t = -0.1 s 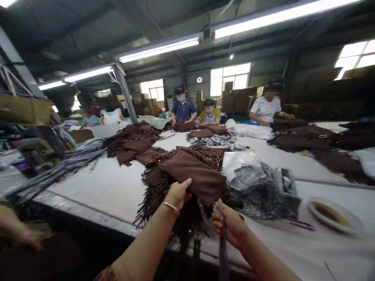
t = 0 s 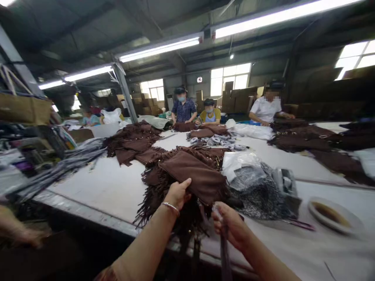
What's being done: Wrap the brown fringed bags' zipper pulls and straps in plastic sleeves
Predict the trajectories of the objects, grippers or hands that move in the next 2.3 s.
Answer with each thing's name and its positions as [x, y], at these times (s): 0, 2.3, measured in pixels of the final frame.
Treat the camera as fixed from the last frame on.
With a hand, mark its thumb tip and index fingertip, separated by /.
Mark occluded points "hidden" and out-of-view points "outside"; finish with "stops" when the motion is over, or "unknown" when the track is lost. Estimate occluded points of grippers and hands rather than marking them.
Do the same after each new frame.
brown fringed bag with wrist strap: [193, 175] [311, 152]
left hand: [191, 179]/[189, 180] [198, 188]/[197, 192]
right hand: [216, 205]/[218, 210] [233, 232]/[231, 233]

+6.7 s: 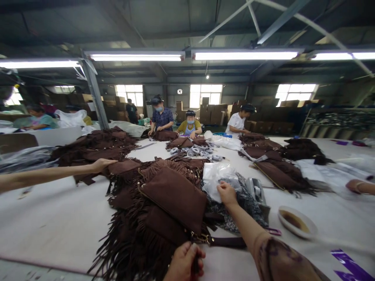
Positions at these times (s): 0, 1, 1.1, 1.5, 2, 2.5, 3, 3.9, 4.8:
small clear plastic sleeve: hidden hidden [224, 193] [215, 259] [209, 244] [214, 269] outside [197, 272] [190, 249]
left hand: [197, 242]/[200, 254] [197, 241]/[202, 254] [197, 242]/[202, 255] [196, 241]/[198, 250] [202, 250]/[203, 261] [200, 247]/[202, 258] [205, 240]/[209, 248] [194, 261]/[193, 272] [193, 248]/[196, 251]
right hand: [217, 184]/[217, 186] [216, 192]/[219, 192] [221, 185]/[223, 188] [224, 259]/[231, 266] [218, 224]/[216, 234] [214, 253]/[219, 266] outside [200, 249]/[203, 268] [199, 247]/[193, 249]

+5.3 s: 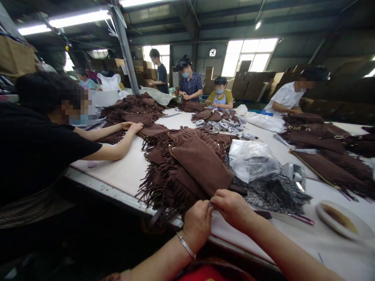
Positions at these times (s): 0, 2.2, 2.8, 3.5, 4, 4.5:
small clear plastic sleeve: [210, 207] [216, 207] [213, 208] [212, 211] [212, 214] [212, 218]
left hand: [210, 207]/[212, 211] [219, 206]/[214, 216] [213, 210]/[214, 218] [210, 215]/[212, 219] [206, 216]/[207, 219] [213, 214]/[214, 224]
right hand: [215, 205]/[213, 207] [303, 197]/[298, 201] [280, 234]/[283, 244] [214, 207]/[218, 221] [216, 214]/[215, 222] [214, 216]/[214, 222]

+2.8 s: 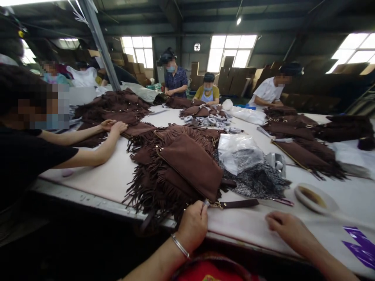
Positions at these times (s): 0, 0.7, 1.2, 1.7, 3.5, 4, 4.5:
brown fringed bag with wrist strap: [190, 167] [189, 169] [190, 170] [190, 171] [189, 171] [197, 162] [196, 149]
small clear plastic sleeve: [206, 205] [204, 208] [205, 211] [205, 215] [204, 213] [191, 185] [191, 185]
left hand: [206, 207]/[207, 215] [203, 213]/[205, 216] [198, 214]/[200, 217] [206, 211]/[207, 221] [208, 212]/[206, 220] [209, 173]/[207, 171] [216, 198]/[212, 201]
right hand: [267, 220]/[270, 228] [206, 204]/[211, 217] [208, 210]/[208, 219] [207, 213]/[207, 219] [212, 210]/[211, 217] [232, 217]/[235, 223] [220, 214]/[217, 221]

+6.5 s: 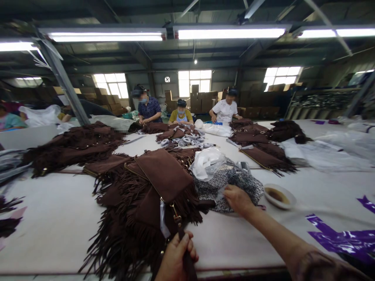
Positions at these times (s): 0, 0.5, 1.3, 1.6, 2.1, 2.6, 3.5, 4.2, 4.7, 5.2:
brown fringed bag with wrist strap: [162, 176] [163, 179] [163, 178] [163, 178] [163, 178] [163, 178] [163, 181] [161, 182] stops
long clear plastic sleeve: [221, 194] [219, 263] outside outside outside outside [214, 278] [203, 247] [196, 243] [178, 270]
left hand: [188, 233]/[190, 236] [194, 250]/[194, 248] [196, 246]/[196, 242] [197, 253]/[197, 249] [201, 254]/[200, 254] [183, 205]/[186, 209] [183, 210]/[191, 213] [173, 210]/[177, 207] [186, 225]/[192, 228] [180, 238]/[182, 245]
right hand: [226, 196]/[224, 199] [217, 268]/[228, 275] [213, 277]/outside [211, 277]/outside [203, 269]/[206, 272] [206, 254]/[215, 264] [199, 236]/[201, 250] [185, 209]/[186, 220] [177, 203]/[180, 213] [186, 214]/[183, 211]

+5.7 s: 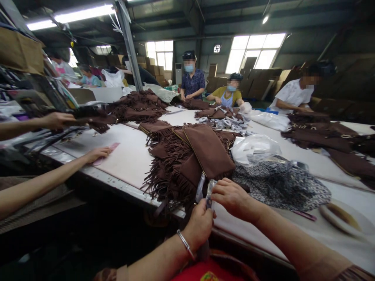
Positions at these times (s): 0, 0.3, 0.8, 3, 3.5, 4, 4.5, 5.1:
long clear plastic sleeve: [207, 219] [207, 221] [202, 231] [208, 224] [209, 214] [210, 214] [212, 219] [207, 231]
right hand: [214, 200]/[211, 200] [211, 203]/[212, 206] [211, 205]/[214, 210] [277, 217]/[283, 227] [210, 208]/[215, 221] [210, 209]/[217, 219] [218, 217]/[216, 223] [218, 211]/[219, 215]

